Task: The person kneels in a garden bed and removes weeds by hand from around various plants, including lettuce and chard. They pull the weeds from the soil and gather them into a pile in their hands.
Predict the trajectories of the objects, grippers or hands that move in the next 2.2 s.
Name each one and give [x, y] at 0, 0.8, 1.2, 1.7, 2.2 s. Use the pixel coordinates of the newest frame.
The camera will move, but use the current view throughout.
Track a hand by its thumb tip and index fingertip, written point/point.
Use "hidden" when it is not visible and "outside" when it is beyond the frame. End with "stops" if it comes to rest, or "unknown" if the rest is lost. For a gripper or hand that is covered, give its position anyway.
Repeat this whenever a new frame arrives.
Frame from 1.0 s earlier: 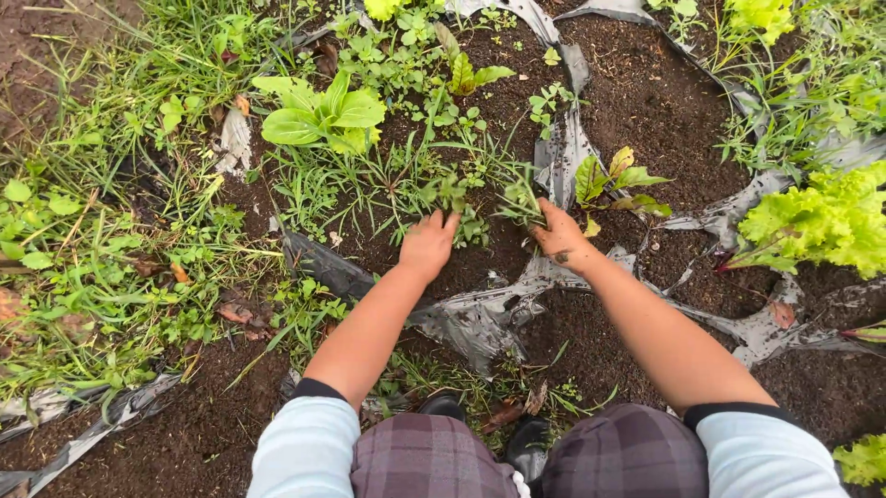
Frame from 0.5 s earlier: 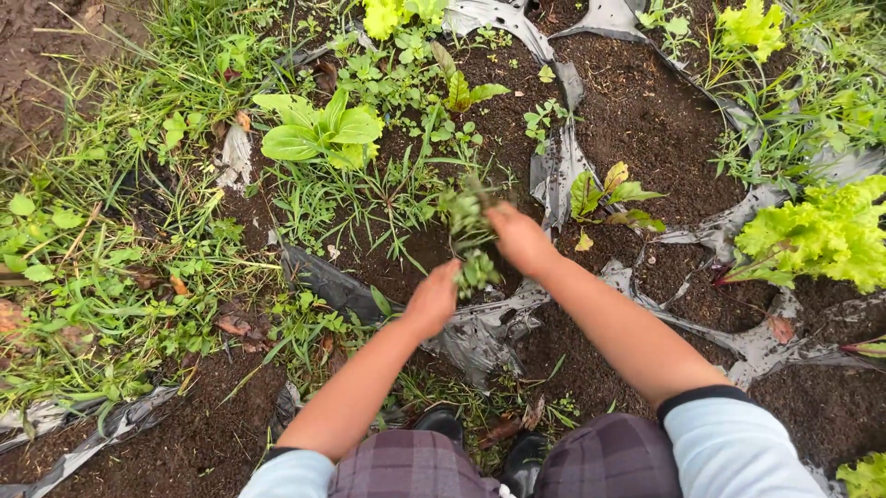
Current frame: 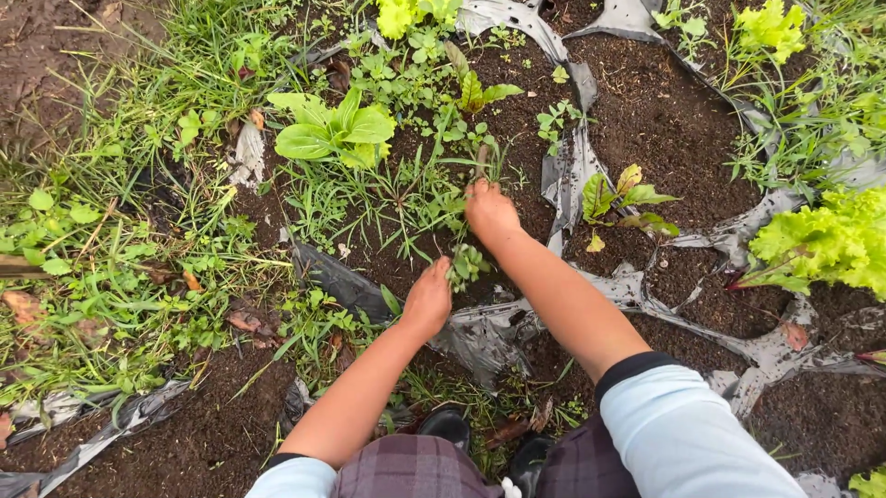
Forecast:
bunch of green weeds: [454, 214] [522, 198] [503, 200] [530, 178] [505, 210]
small rusty weeding knife: [482, 162] [556, 164] [532, 148] [556, 151] [526, 169]
left hand: [450, 280]/[446, 258] [486, 200]/[491, 187] [484, 249]/[488, 244] [488, 215]/[495, 182] [489, 246]/[488, 220]
right hand: [475, 203]/[476, 195] [550, 215]/[544, 191] [524, 189]/[523, 179] [549, 196]/[544, 175] [534, 219]/[517, 193]

